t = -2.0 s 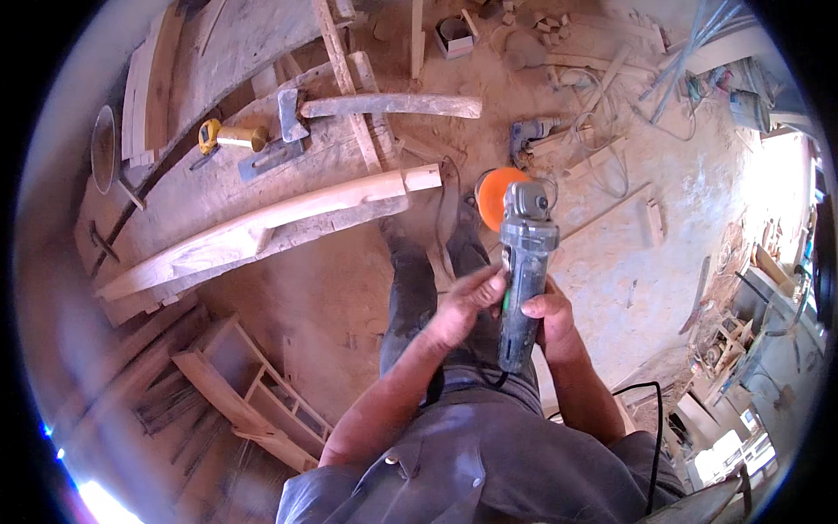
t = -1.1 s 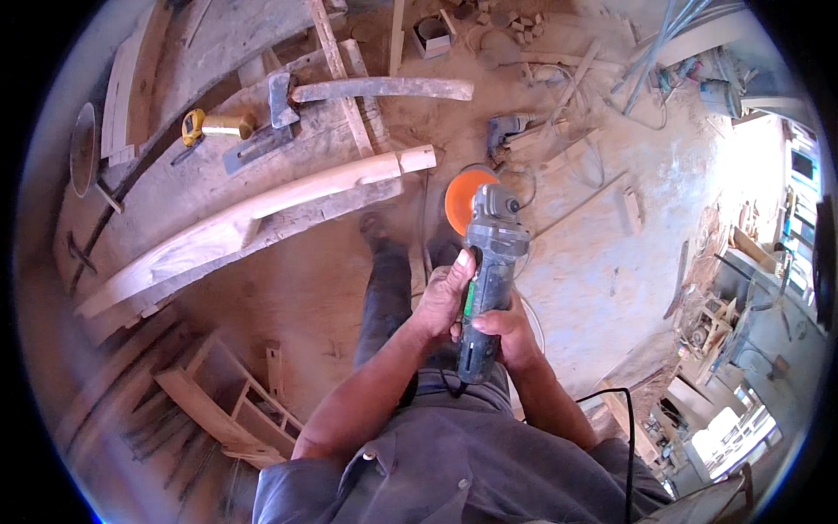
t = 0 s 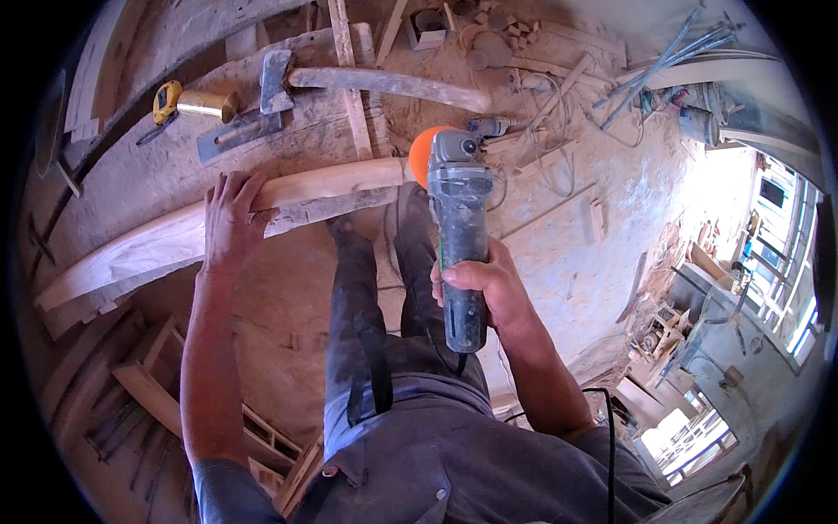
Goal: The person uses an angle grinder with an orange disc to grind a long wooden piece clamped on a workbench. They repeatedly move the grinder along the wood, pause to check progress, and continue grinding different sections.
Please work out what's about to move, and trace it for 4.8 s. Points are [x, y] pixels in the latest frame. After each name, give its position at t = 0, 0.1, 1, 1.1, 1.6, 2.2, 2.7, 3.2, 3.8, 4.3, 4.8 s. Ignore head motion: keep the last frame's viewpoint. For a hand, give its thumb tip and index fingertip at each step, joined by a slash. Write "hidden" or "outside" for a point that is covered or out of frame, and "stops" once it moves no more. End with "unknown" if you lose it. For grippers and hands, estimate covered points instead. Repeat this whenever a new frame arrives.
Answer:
angle grinder with orange disc: [461, 225] [464, 228] [487, 231] [475, 230] [478, 229] [466, 230] [457, 234] [473, 226] [511, 234] [511, 260] [491, 268]
long curved wooden piece: [236, 214] [237, 213] [239, 209] [238, 207] [244, 204] [246, 203] [243, 209] [243, 206] [275, 220] stops
left hand: [270, 213]/[263, 173] [271, 214]/[263, 174] [268, 213]/[264, 177] [267, 214]/[263, 177] [253, 209]/[260, 180] [256, 200]/[263, 182] [258, 205]/[261, 190] [259, 203]/[265, 181] [486, 233]/[497, 240] [495, 234]/[502, 274] [400, 236]/[391, 213]
right hand: [452, 274]/[439, 257] [455, 272]/[442, 257] [479, 265]/[463, 253] [467, 263]/[453, 253] [469, 273]/[453, 255] [457, 281]/[444, 258] [449, 283]/[437, 262] [463, 271]/[446, 254] [518, 275]/[485, 240] [506, 305]/[480, 284] [482, 316]/[467, 292]

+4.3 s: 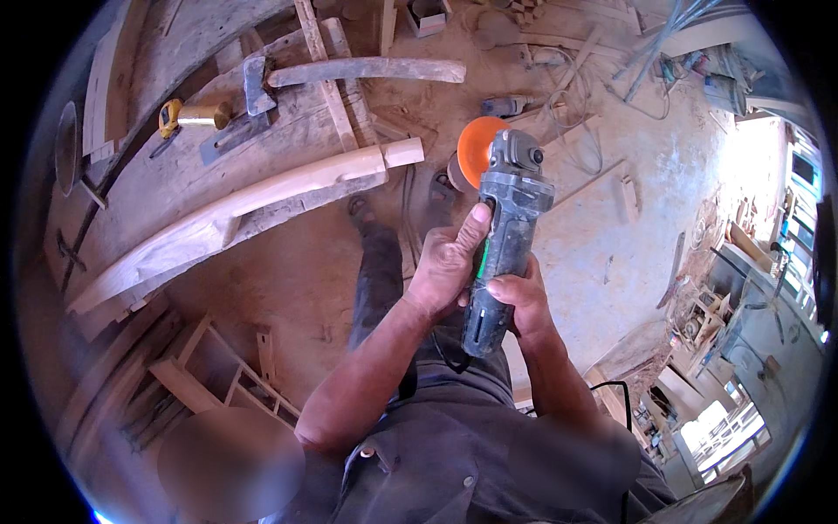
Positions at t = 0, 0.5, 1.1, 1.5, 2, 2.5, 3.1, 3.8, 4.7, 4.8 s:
angle grinder with orange disc: [504, 233] [486, 244] [445, 212] [447, 198] [448, 215] [450, 209] [449, 208] [479, 208] [444, 213] [441, 214]
long curved wooden piece: [236, 207] [236, 207] [234, 208] [233, 208] [234, 205] [235, 195] [234, 190] [235, 182] [234, 199] [233, 201]
left hand: [480, 206]/[500, 251] [389, 216]/[378, 194] [254, 203]/[261, 177] [255, 202]/[259, 181] [254, 198]/[263, 179] [257, 194]/[263, 178] [253, 190]/[261, 178] [230, 205]/[250, 173] [250, 194]/[256, 178] [249, 195]/[257, 178]
right hand: [497, 282]/[474, 262] [474, 296]/[464, 271] [437, 261]/[432, 233] [438, 241]/[433, 230] [441, 266]/[434, 242] [443, 260]/[434, 236] [441, 268]/[434, 233] [461, 266]/[453, 228] [432, 272]/[427, 238] [431, 270]/[426, 238]

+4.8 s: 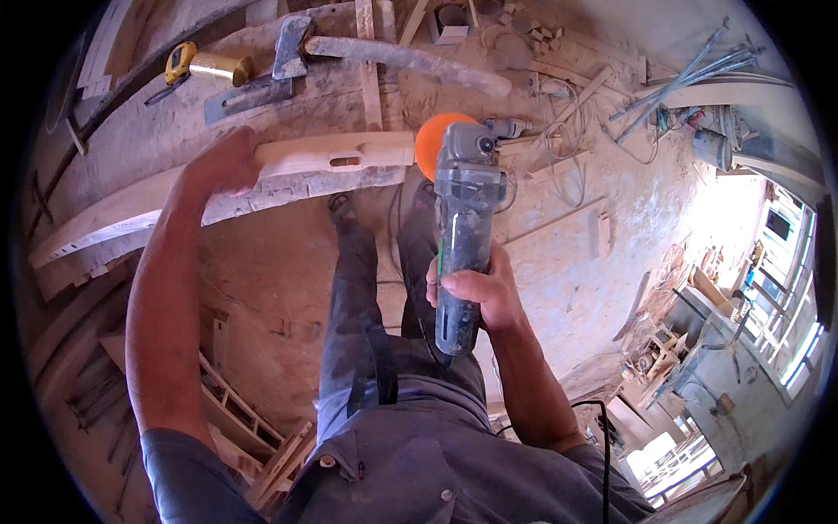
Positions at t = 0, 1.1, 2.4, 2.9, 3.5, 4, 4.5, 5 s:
angle grinder with orange disc: [463, 225] [481, 233] [536, 235] [484, 239] [465, 223] [511, 225] [467, 237] [501, 251]
long curved wooden piece: [232, 170] [235, 181] [237, 161] [239, 162] [238, 169] [244, 178] [244, 179] [246, 194]
left hand: [245, 168]/[255, 152] [251, 180]/[262, 166] [240, 171]/[249, 157] [259, 168]/[255, 154] [258, 172]/[253, 158] [250, 180]/[253, 164] [250, 182]/[251, 169] [253, 202]/[256, 181]
right hand: [449, 281]/[440, 247] [470, 285]/[455, 252] [526, 281]/[503, 246] [465, 299]/[455, 267] [448, 283]/[440, 240] [496, 275]/[479, 241] [452, 296]/[441, 270] [481, 309]/[469, 275]

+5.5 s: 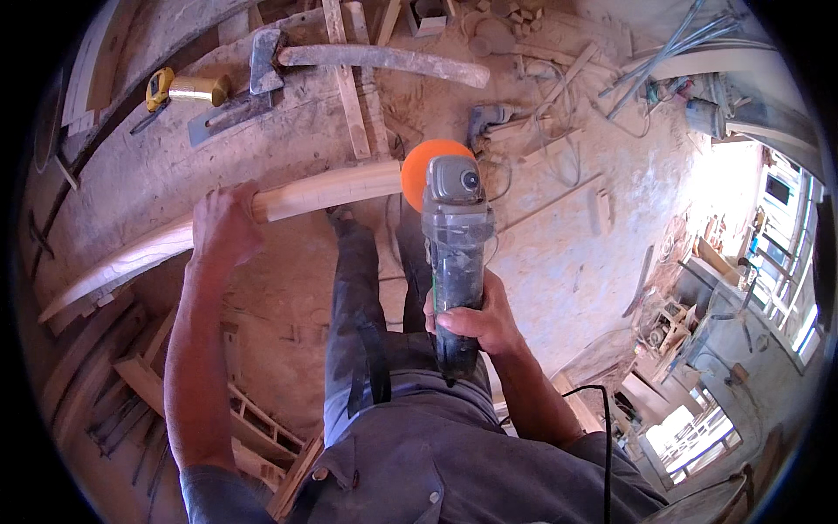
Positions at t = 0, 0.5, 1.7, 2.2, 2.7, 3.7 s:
angle grinder with orange disc: [456, 255] [507, 240] [502, 226] [457, 229] [488, 244] [462, 245]
right hand: [445, 316]/[436, 279] [493, 298]/[476, 261] [485, 282]/[468, 243] [447, 291]/[438, 256] [472, 306]/[461, 280] [453, 305]/[443, 281]

